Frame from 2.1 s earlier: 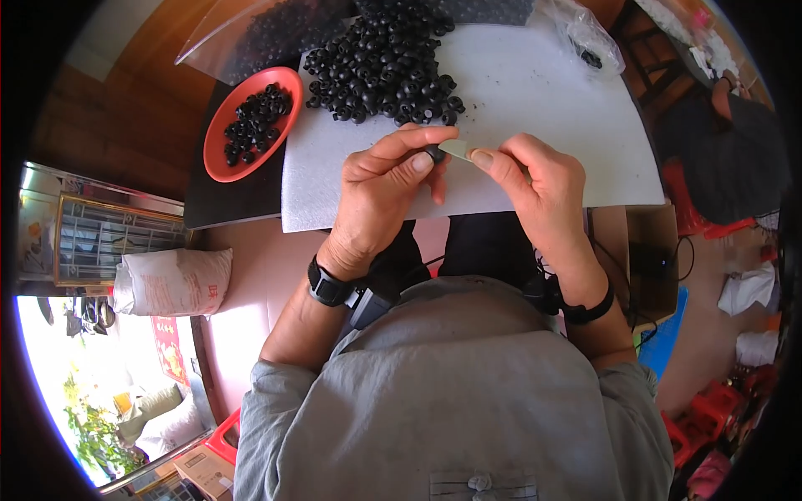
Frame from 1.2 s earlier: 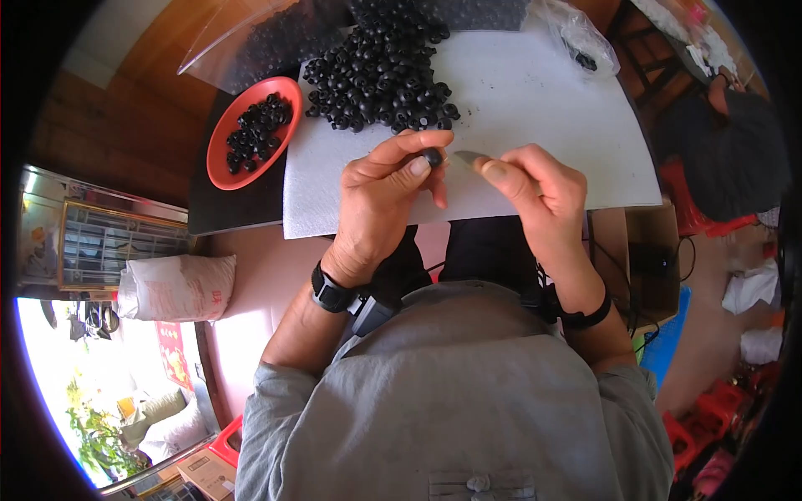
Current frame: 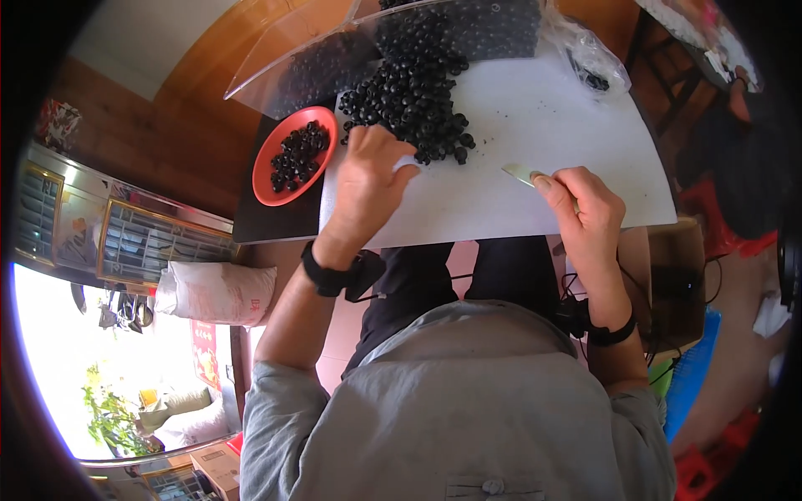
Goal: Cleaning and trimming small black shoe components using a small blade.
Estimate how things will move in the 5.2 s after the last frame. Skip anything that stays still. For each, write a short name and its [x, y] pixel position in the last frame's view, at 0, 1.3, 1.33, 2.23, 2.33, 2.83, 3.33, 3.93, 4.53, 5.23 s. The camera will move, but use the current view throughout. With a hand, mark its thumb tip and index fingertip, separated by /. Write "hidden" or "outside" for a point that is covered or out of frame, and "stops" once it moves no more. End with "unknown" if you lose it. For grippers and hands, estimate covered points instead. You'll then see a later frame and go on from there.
small metal blade: [523, 175] [492, 178] [492, 179] [486, 183] [485, 183] [498, 186] [489, 183] [487, 188] [487, 185] [521, 181]
left hand: [406, 169]/[401, 152] [450, 184]/[462, 169] [453, 185]/[466, 169] [459, 191]/[476, 167] [459, 191]/[475, 167] [463, 189]/[481, 169] [463, 193]/[479, 169] [463, 194]/[480, 174] [464, 196]/[479, 171] [295, 151]/[297, 131]
right hand: [541, 175]/[559, 192] [510, 182]/[525, 191] [509, 182]/[524, 191] [504, 184]/[522, 195] [503, 183]/[523, 196] [510, 190]/[525, 198] [508, 183]/[527, 196] [506, 189]/[524, 199] [507, 186]/[524, 198] [538, 184]/[552, 196]

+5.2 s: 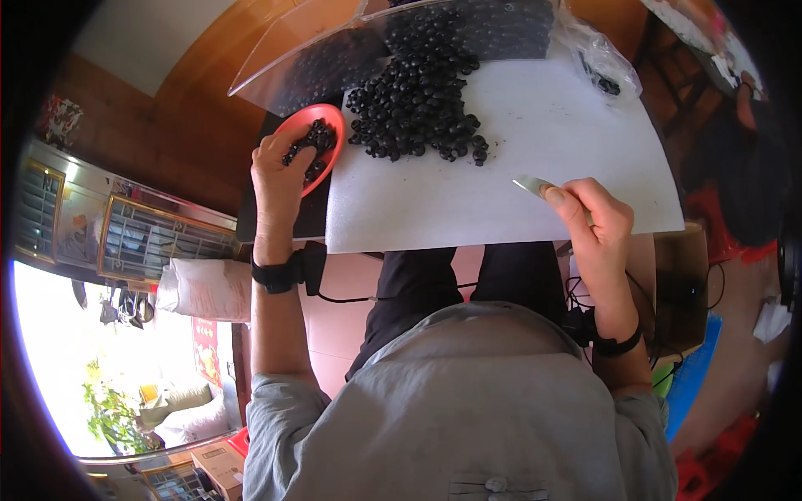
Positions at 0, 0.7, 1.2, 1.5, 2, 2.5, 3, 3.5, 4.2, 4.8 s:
small metal blade: [534, 185] [542, 169] [525, 174] [507, 174] [495, 184] [492, 188] [492, 189] [493, 191] [494, 191] [516, 191]
small black shoe component: hidden [473, 178] [472, 178] [462, 181] [468, 191] [467, 191] [468, 190] [469, 192] [470, 195] [414, 168]
left hand: [303, 147]/[305, 128] [469, 182]/[472, 173] [463, 187]/[468, 181] [463, 193]/[469, 174] [465, 195]/[482, 171] [462, 196]/[479, 170] [462, 196]/[480, 173] [463, 196]/[482, 174] [466, 199]/[483, 174] [410, 181]/[420, 152]
right hand: [551, 189]/[563, 201] [560, 173]/[579, 197] [541, 178]/[561, 196] [524, 178]/[542, 196] [512, 186]/[532, 206] [510, 190]/[532, 207] [510, 192]/[530, 207] [509, 195]/[530, 207] [513, 194]/[535, 210] [528, 194]/[541, 207]

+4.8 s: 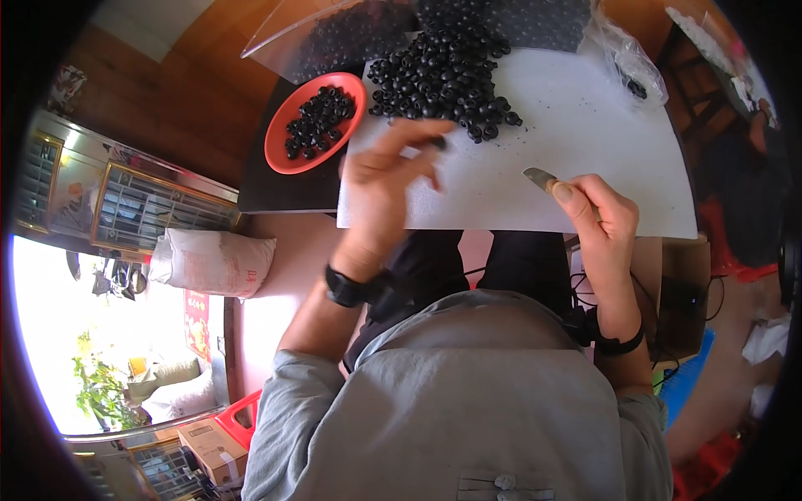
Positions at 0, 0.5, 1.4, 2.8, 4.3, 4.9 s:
small metal blade: [543, 179] [574, 155] [560, 161] [553, 168] [502, 166] [496, 168]
small black shoe component: hidden hidden [497, 158] [475, 170] stops
left hand: [432, 157]/[446, 128] [450, 126]/[461, 103] [463, 179]/[482, 161] [465, 174]/[475, 160] [470, 172]/[487, 146] [471, 175]/[489, 152]
right hand: [556, 183]/[565, 198] [591, 163]/[602, 185] [577, 168]/[596, 190] [569, 176]/[588, 191] [518, 166]/[540, 186] [512, 169]/[542, 192]

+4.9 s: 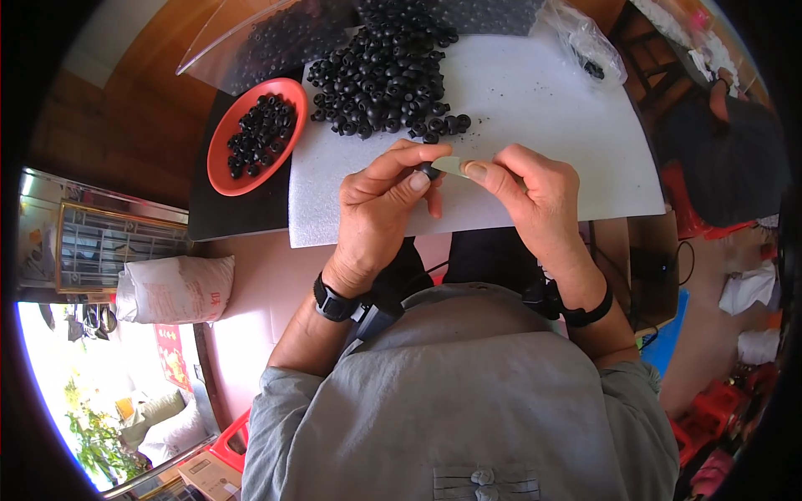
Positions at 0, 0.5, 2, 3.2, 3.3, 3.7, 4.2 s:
small metal blade: [454, 165] [461, 171] [458, 161] [516, 144] [514, 144] [513, 148] [469, 168]
small black shoe component: hidden hidden hidden [457, 119] [456, 119] [441, 150] hidden
left hand: [428, 176]/[445, 150] [425, 177]/[442, 154] [428, 180]/[446, 153] [454, 119]/[455, 107] [447, 126]/[447, 114] [434, 157]/[442, 141] [417, 172]/[422, 156]
right hand: [471, 165]/[504, 186] [472, 174]/[507, 190] [472, 164]/[502, 182] [533, 147]/[560, 172] [531, 148]/[559, 172] [529, 152]/[558, 175] [492, 169]/[512, 171]

